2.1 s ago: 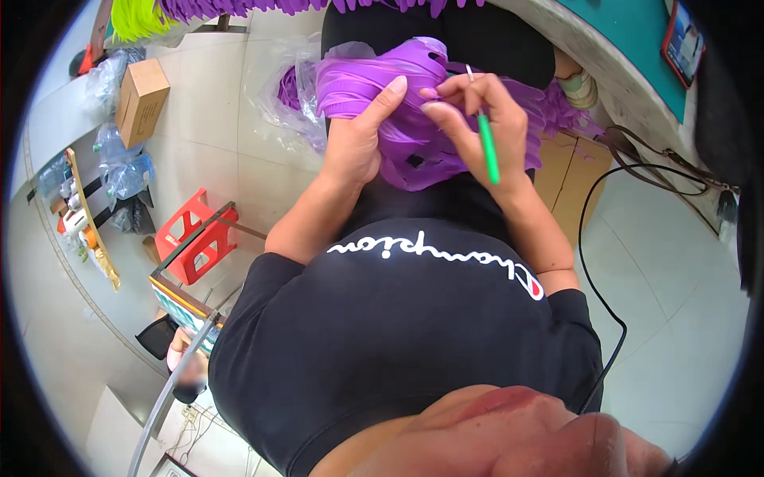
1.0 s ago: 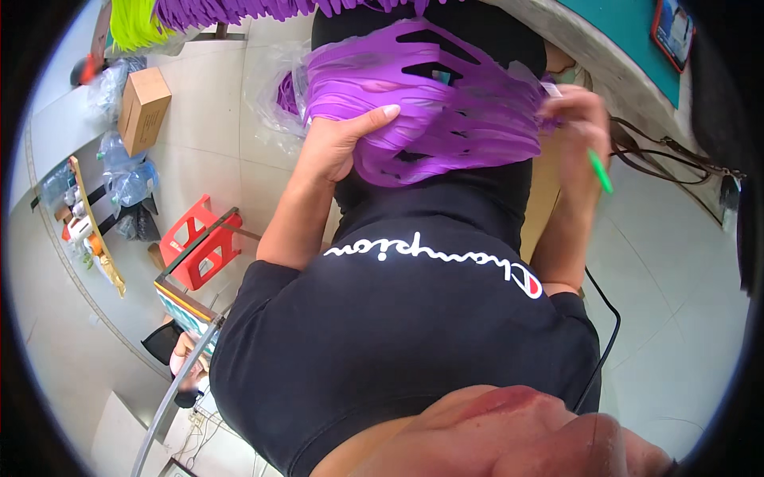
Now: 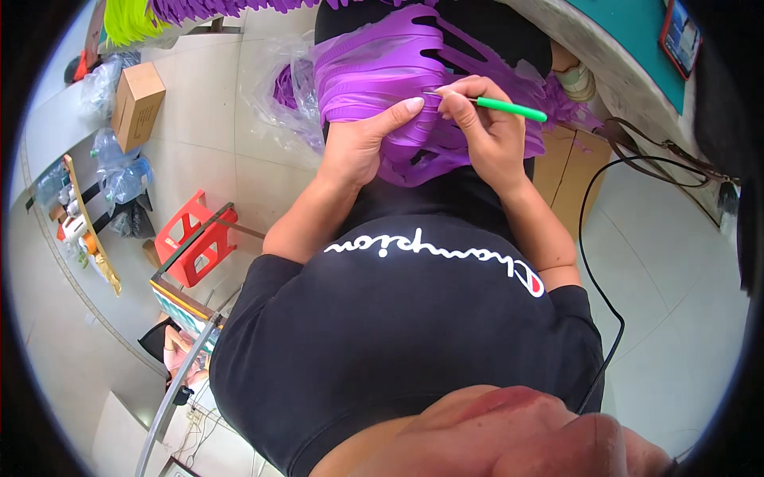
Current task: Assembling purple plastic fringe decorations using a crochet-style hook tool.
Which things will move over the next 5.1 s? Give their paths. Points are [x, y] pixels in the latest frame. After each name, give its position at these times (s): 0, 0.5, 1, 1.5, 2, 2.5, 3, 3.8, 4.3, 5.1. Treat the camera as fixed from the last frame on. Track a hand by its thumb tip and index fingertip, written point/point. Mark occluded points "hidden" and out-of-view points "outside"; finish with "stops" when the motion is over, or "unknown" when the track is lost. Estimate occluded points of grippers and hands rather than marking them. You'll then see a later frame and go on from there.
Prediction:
green-handled hook tool: [499, 106] [511, 97] [495, 103] [501, 110] [496, 111] [498, 115] [454, 131] [464, 137] [501, 101] [488, 109]
right hand: [452, 96]/[446, 92] [471, 86]/[457, 85] [453, 85]/[452, 82] [457, 95]/[448, 91] [449, 95]/[444, 91] [447, 96]/[446, 98] [435, 93]/[431, 79] [443, 87]/[443, 81] [463, 88]/[452, 85] [446, 92]/[446, 90]

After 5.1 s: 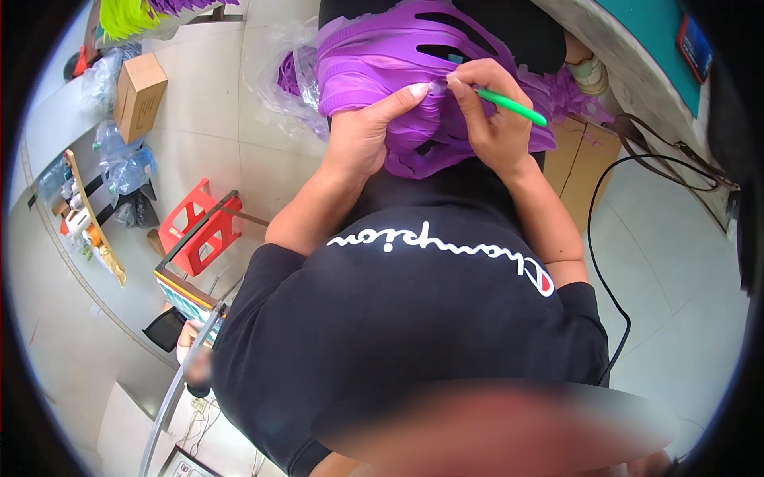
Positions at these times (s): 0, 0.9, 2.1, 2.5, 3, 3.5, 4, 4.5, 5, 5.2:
green-handled hook tool: [501, 101] [512, 101] [507, 121] [591, 118] [668, 208] [537, 82] [657, 90] [652, 182] [478, 80] [509, 85]
bundle of purple strips: [406, 81] [398, 73] [407, 71] [420, 77] [431, 77] [390, 88] [449, 89] [406, 90] [394, 72] [389, 76]
left hand: [421, 85]/[413, 61] [426, 93]/[422, 64] [416, 72]/[425, 52] [413, 80]/[413, 41] [382, 79]/[373, 38] [361, 118]/[359, 62] [406, 16]/[457, 32] [244, 88]/[274, 48] [336, 107]/[344, 124] [333, 103]/[340, 98]
right hand: [459, 82]/[458, 80] [441, 79]/[482, 84] [454, 75]/[491, 90] [566, 65]/[579, 86] [672, 164]/[672, 184] [474, 63]/[519, 52] [560, 21]/[579, 1] [615, 119]/[643, 146] [443, 53]/[474, 49] [447, 45]/[462, 41]

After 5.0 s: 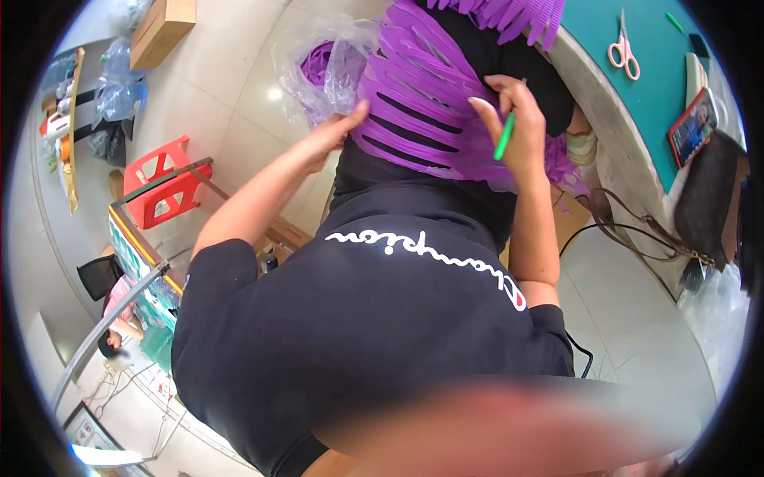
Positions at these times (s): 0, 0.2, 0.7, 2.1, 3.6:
green-handled hook tool: [505, 132] [533, 144] [502, 124] [542, 144] [611, 230]
bundle of purple strips: [424, 101] [422, 102] [410, 107] [437, 98] [444, 111]
left hand: [363, 111]/[356, 131] [365, 105]/[367, 105] [353, 90]/[378, 85] [462, 110]/[466, 86] [440, 91]/[443, 79]
right hand: [485, 100]/[511, 106] [498, 94]/[507, 96] [488, 93]/[496, 97] [506, 114]/[510, 106] [625, 210]/[601, 178]

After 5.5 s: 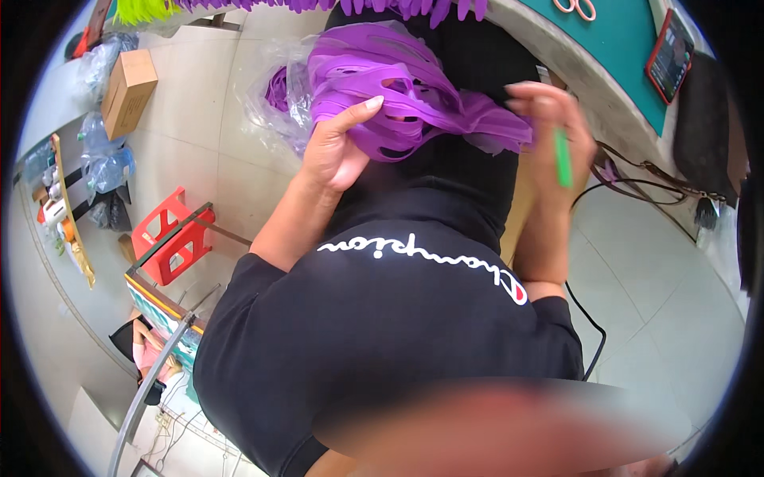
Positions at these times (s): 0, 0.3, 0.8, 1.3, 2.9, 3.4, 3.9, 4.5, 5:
green-handled hook tool: [561, 151] [480, 123] [472, 144] [502, 138] hidden hidden outside [530, 258] [506, 252]
bundle of purple strips: [394, 93] [385, 90] [382, 87] [386, 85] [424, 94] [422, 101] [427, 131] [401, 202] [384, 188]
left hand: [376, 96]/[385, 76] [376, 97]/[385, 77] [387, 105]/[392, 80] [391, 108]/[393, 84] [375, 97]/[389, 89] [377, 94]/[388, 80] [388, 122]/[400, 98] [418, 203]/[437, 171] [413, 200]/[420, 170]
right hand: [543, 93]/[526, 92] [442, 91]/[449, 96] [427, 126]/[458, 130] [464, 103]/[492, 118] unknown

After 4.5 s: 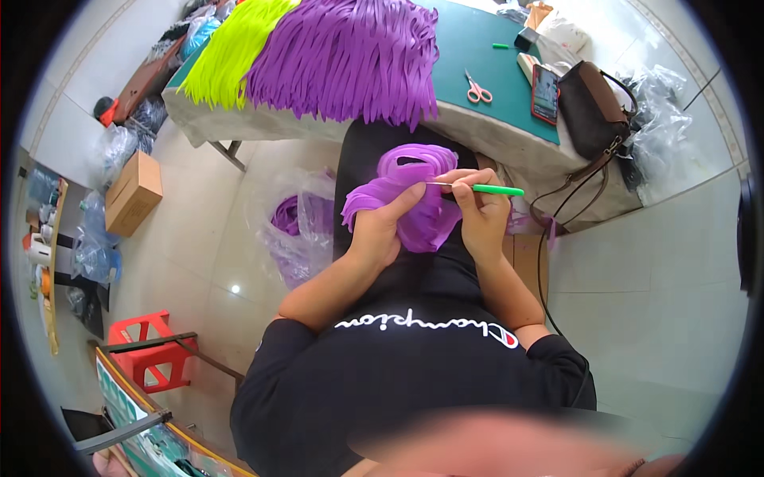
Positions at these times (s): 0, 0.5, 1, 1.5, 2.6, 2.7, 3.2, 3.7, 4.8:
green-handled hook tool: [487, 188] [476, 202] [456, 210] [625, 230] [469, 204] [459, 201] [492, 198] [497, 198] [463, 201]
bundle of purple strips: [408, 194] [397, 193] [400, 201] [401, 175] [390, 189] [390, 190] [385, 184] [394, 188] [394, 195]
left hand: [418, 185]/[423, 171] [414, 192]/[414, 178] [403, 184]/[412, 175] [339, 158]/[357, 149] [339, 155]/[363, 145] [337, 159]/[363, 149] [300, 149]/[328, 129] [318, 151]/[344, 134] [441, 210]/[430, 196]
right hand: [460, 183]/[462, 183] [443, 191]/[449, 191] [440, 183]/[438, 179] [628, 207]/[627, 207] [451, 188]/[450, 185] [438, 187]/[437, 183] [463, 192]/[466, 194] [476, 183]/[484, 187] [444, 191]/[455, 190]

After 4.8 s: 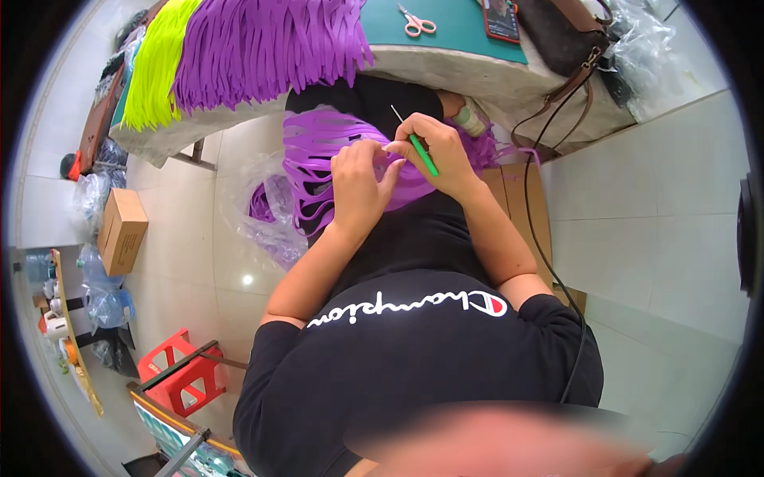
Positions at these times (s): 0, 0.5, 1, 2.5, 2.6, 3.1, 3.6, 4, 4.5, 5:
green-handled hook tool: [419, 149] [433, 120] [412, 133] [434, 122] [448, 116] [414, 173] [460, 196] [445, 167] [506, 167] [439, 158]
bundle of purple strips: [340, 161] [340, 163] [335, 164] [338, 163] [337, 162] [337, 158] [347, 163] [344, 165] [361, 174] [366, 167]
left hand: [399, 163]/[382, 151] [386, 174]/[381, 161] [392, 182]/[385, 164] [377, 160]/[380, 159] [376, 159]/[379, 158] [376, 165]/[377, 161] [377, 170]/[371, 152] [319, 172]/[279, 161] [285, 190]/[292, 175] [307, 147]/[320, 146]
right hand: [394, 143]/[408, 138] [418, 124]/[402, 135] [394, 146]/[391, 155] [406, 131]/[403, 139] [418, 117]/[414, 125] [388, 155]/[402, 156] [421, 174]/[420, 169] [422, 164]/[443, 161] [463, 143]/[493, 148] [409, 155]/[414, 151]

